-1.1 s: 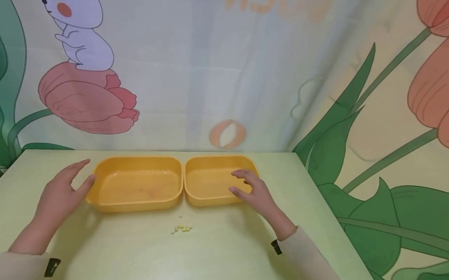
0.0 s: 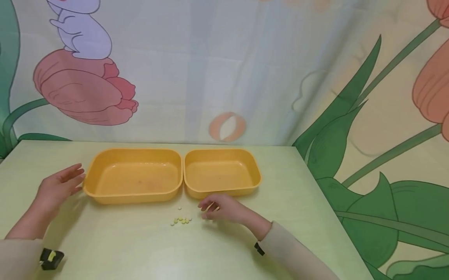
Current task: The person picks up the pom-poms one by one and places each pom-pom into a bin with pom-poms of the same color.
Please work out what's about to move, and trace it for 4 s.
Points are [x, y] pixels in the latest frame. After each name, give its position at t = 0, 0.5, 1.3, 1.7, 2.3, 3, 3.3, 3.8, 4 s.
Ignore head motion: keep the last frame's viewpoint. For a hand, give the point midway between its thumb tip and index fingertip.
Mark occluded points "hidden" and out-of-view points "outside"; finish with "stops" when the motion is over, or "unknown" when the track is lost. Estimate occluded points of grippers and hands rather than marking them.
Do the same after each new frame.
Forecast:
small white pom-pom: [189, 219] [189, 219] [189, 219] [191, 217] [194, 215] [198, 202] [203, 194] [208, 175] [208, 165]
right hand: [203, 206] [197, 209] [193, 213] [194, 213] [197, 210] [201, 198] [204, 191] [209, 175] [209, 165]

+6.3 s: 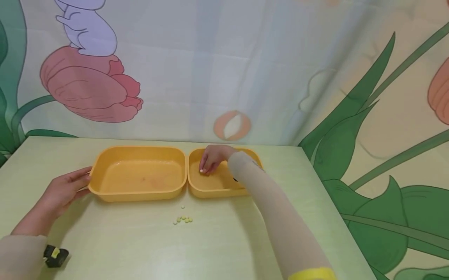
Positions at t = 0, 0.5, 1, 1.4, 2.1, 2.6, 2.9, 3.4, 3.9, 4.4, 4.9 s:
right hand: [204, 169] [202, 172] [202, 172] [203, 169] [205, 160] [211, 158] [212, 167] [208, 187] [202, 205] [197, 211] [195, 213]

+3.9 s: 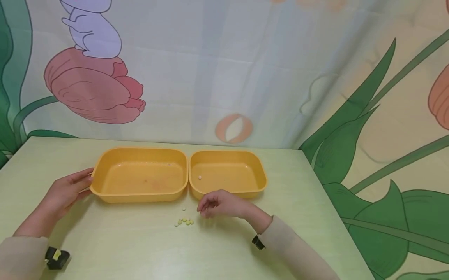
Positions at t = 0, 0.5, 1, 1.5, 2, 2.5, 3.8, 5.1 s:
small yellow pom-pom: [192, 222] [192, 222] [192, 222] [192, 223] [192, 223] [193, 221] [184, 187] [140, 161]
right hand: [203, 207] [199, 213] [196, 215] [195, 217] [196, 217] [197, 215] [189, 185] [149, 160]

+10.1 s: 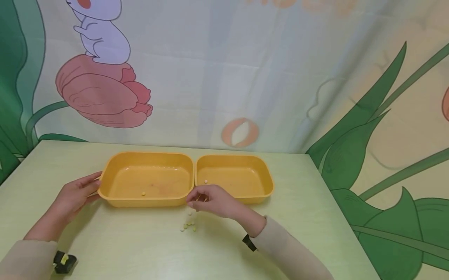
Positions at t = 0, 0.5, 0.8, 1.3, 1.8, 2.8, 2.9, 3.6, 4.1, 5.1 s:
small yellow pom-pom: [194, 229] [194, 229] [194, 229] [194, 229] [195, 229] [196, 229] [195, 229] [194, 214] [183, 191] [158, 156]
right hand: [191, 199] [197, 214] [197, 222] [199, 223] [198, 224] [199, 225] [199, 224] [198, 211] [187, 190] [165, 157]

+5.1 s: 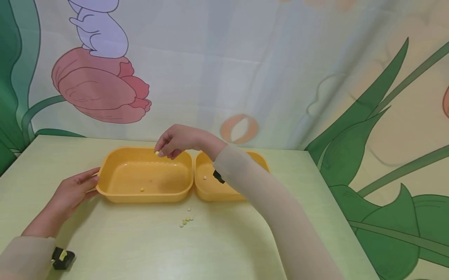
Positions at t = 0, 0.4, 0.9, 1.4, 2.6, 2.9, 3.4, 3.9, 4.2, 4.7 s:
small yellow pom-pom: [157, 152] [148, 154] [139, 157] [137, 163] [146, 177] [145, 178] stops
right hand: [164, 153] [155, 153] [148, 157] [145, 162] [154, 174] [154, 175] [155, 175] [153, 165] [153, 157] [169, 161]

